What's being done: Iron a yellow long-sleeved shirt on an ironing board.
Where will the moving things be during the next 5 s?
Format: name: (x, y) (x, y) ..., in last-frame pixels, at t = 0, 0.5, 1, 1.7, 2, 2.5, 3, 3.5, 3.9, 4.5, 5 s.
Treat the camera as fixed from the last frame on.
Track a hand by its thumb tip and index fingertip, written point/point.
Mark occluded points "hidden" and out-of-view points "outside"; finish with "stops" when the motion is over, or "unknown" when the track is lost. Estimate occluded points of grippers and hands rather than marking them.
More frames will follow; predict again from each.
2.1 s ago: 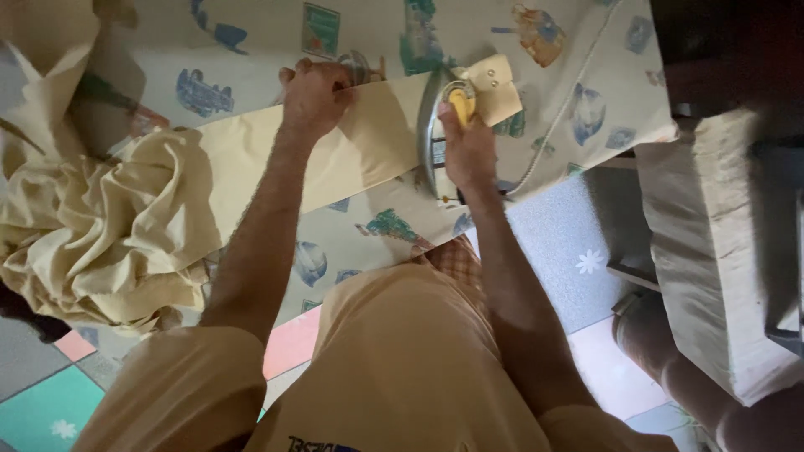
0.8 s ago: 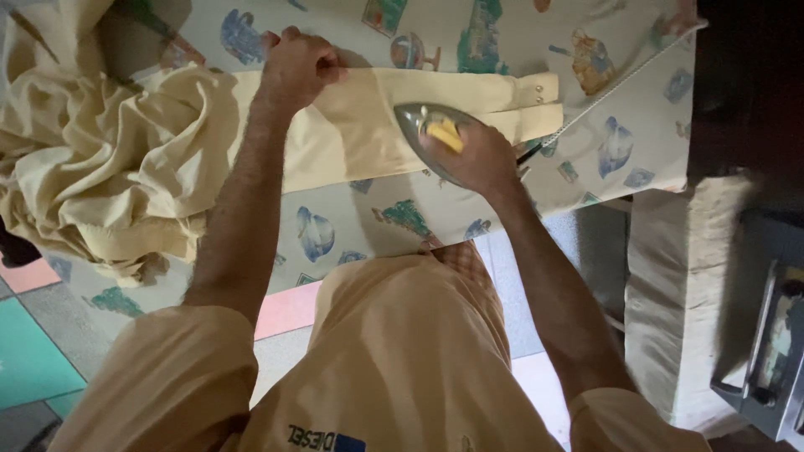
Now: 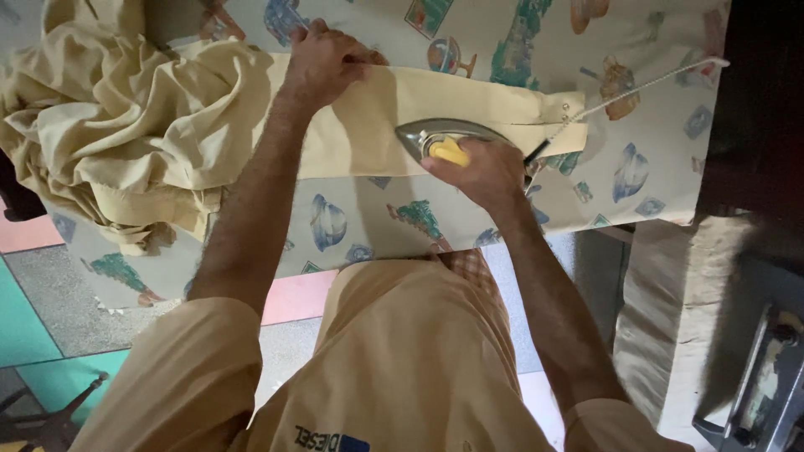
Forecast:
iron with yellow handle: (455, 149) (477, 122) (529, 160) (581, 123) (600, 92) (471, 147) (409, 135) (370, 161) (330, 98) (331, 157) (300, 132)
yellow long-sleeved shirt: (188, 123) (212, 123) (212, 123) (212, 123) (212, 123) (212, 123) (245, 138) (217, 138) (217, 132) (175, 137) (149, 125)
left hand: (365, 70)/(361, 59) (393, 86)/(402, 56) (442, 169)/(453, 128) (476, 170)/(484, 131) (467, 181)/(463, 140) (272, 182)/(256, 191) (231, 169)/(231, 173) (225, 169)/(223, 165) (226, 165)/(220, 159) (247, 75)/(223, 33) (225, 44)/(225, 31)
right hand: (424, 165)/(457, 156) (474, 100)/(486, 114) (532, 147)/(537, 163) (592, 100)/(589, 120) (612, 61)/(611, 76) (451, 156)/(478, 146) (384, 125)/(409, 126) (354, 177)/(387, 155) (300, 78)/(336, 82) (302, 172)/(344, 153) (281, 117)/(299, 133)

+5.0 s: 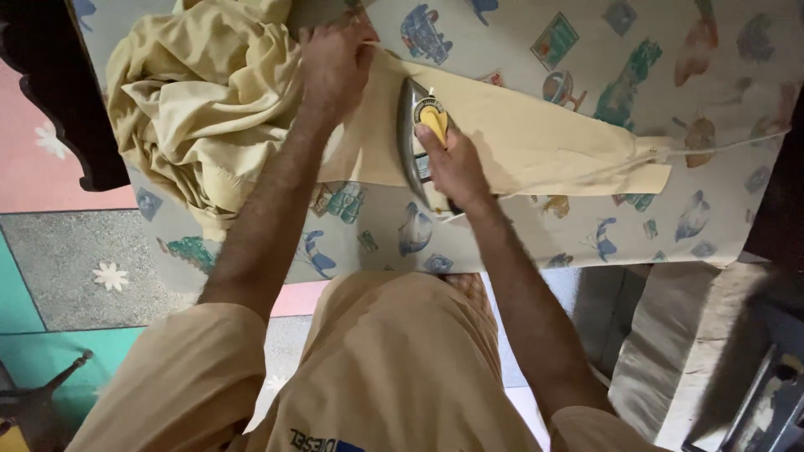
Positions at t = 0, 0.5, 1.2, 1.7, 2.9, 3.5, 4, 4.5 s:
iron with yellow handle: (428, 144) (364, 150) (492, 141) (579, 184) (735, 81) outside outside outside
yellow long-sleeved shirt: (270, 116) (257, 121) (294, 114) (294, 114) (294, 114) (294, 114) (294, 114) (302, 118)
left hand: (370, 49)/(373, 38) (362, 50)/(368, 41) (417, 135)/(423, 88) (422, 140)/(424, 90) (530, 167)/(542, 125) (552, 138)/(568, 94) (539, 134)/(557, 105) (528, 132)/(533, 118)
right hand: (419, 128)/(422, 144) (374, 129)/(374, 134) (497, 122)/(501, 141) (579, 154)/(566, 171) (662, 50)/(639, 79) outside outside (600, 158)/(604, 138)

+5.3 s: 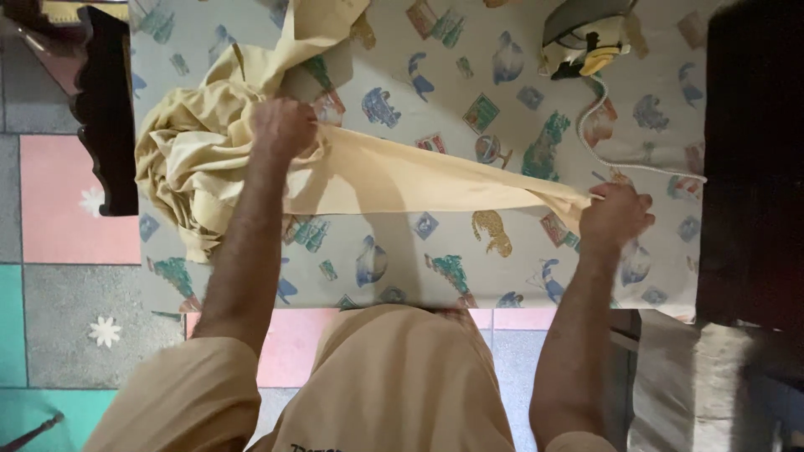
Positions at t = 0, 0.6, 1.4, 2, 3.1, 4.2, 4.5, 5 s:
iron with yellow handle: (585, 38) (585, 38) hidden hidden hidden (485, 152) (431, 215) (382, 221)
yellow long-sleeved shirt: (264, 157) (277, 48) (304, 151) (314, 158) (314, 158) (314, 158) (314, 158) (305, 165)
left hand: (307, 125)/(311, 121) (191, 39)/(176, 21) (312, 208)/(315, 198) (425, 222)/(435, 187) (486, 243)/(490, 207) (426, 232)/(415, 201) (373, 241)/(361, 216) (295, 200)/(294, 204)
right hand: (599, 206)/(592, 194) (604, 124)/(599, 104) (569, 257)/(578, 238) (572, 219)/(586, 196) (511, 180)/(556, 155) (483, 146)/(498, 167) (416, 220)/(448, 223) (374, 220)/(410, 221)

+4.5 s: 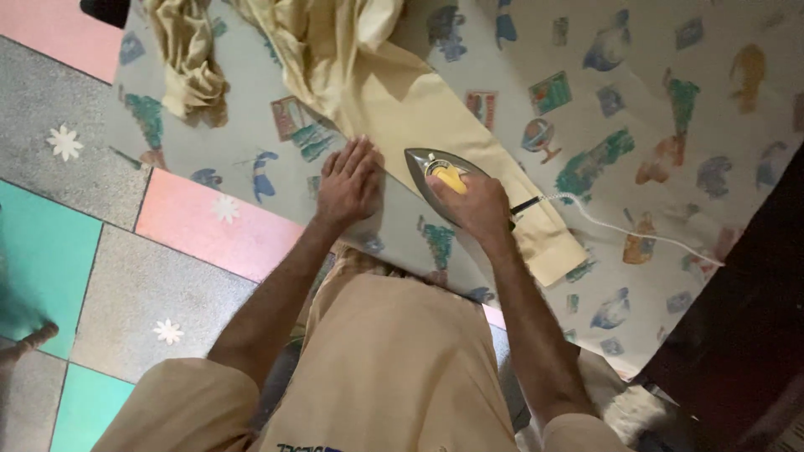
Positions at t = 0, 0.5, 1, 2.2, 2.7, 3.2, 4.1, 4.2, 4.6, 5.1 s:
iron with yellow handle: (450, 183) (405, 166) (369, 143) (457, 106) (422, 147) (388, 129) (406, 83) (405, 73) (402, 84) (356, 105)
yellow long-sleeved shirt: (345, 69) (335, 62) (330, 58) (328, 35) (310, 22) (310, 22) outside outside (311, 10) (301, 8)
left hand: (373, 179)/(372, 148) (309, 97)/(306, 100) (305, 106)/(304, 104) (353, 138)/(356, 127) (384, 69)/(420, 48) (372, 30)/(378, 9) (375, 4)/outside (360, 25)/(374, 17) (307, 114)/(320, 106) (322, 95)/(332, 90)
right hand: (429, 180)/(459, 197) (385, 159)/(422, 176) (349, 141)/(389, 159) (445, 86)/(468, 114) (405, 137)/(434, 153) (374, 114)/(404, 144) (386, 61)/(417, 100) (392, 49)/(420, 92) (406, 50)/(410, 85) (363, 81)/(360, 102)

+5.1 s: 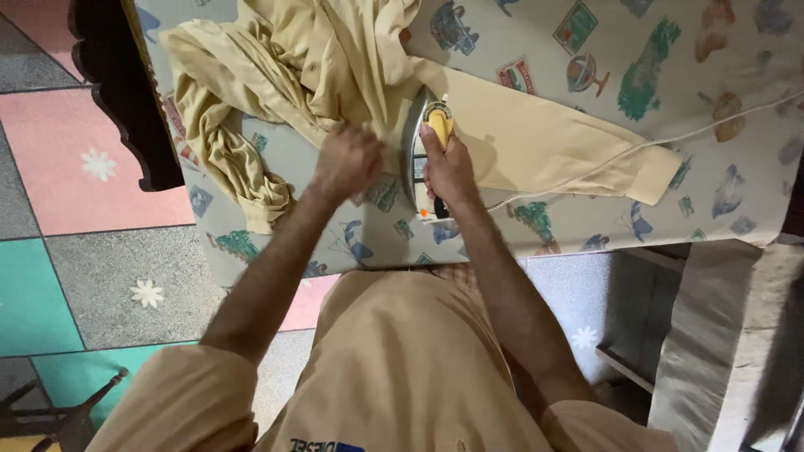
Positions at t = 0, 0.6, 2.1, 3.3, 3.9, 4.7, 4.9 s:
iron with yellow handle: (428, 151) (422, 138) (404, 84) (400, 94) (410, 144) (472, 165) (492, 163)
left hand: (381, 154)/(384, 145) (371, 45)/(367, 40) (367, 93)/(370, 85) (366, 175)/(376, 162) (374, 176)/(372, 166) (396, 166)/(402, 133) (427, 153)/(429, 116)
right hand: (424, 127)/(423, 144) (414, 117)/(423, 129) (394, 59)/(412, 80) (390, 67)/(410, 84) (399, 131)/(418, 142) (451, 166)/(477, 169) (476, 156)/(500, 166)

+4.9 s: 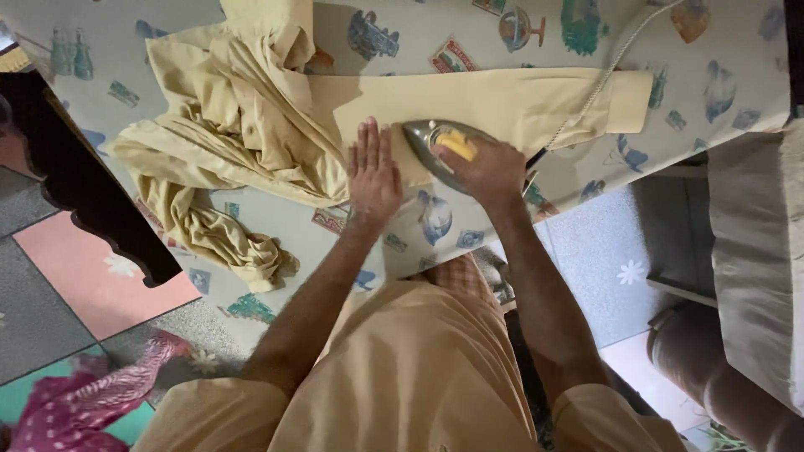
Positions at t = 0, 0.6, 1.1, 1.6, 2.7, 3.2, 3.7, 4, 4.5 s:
iron with yellow handle: (454, 152) (477, 88) (530, 125) (583, 124) (600, 98) (554, 132) (545, 96) (583, 124) (631, 97)
left hand: (392, 161)/(380, 126) (414, 164)/(388, 127) (460, 148)/(439, 111) (462, 155)/(447, 116) (460, 158)/(450, 120) (462, 160)/(449, 118) (461, 159)/(453, 120) stops
right hand: (434, 152)/(464, 151) (465, 68)/(483, 80) (522, 113)/(532, 117) (593, 99)/(575, 115) (621, 56)/(602, 87) (561, 112)/(567, 127) (549, 68)/(553, 85) (584, 105)/(588, 115) (644, 69)/(638, 87)

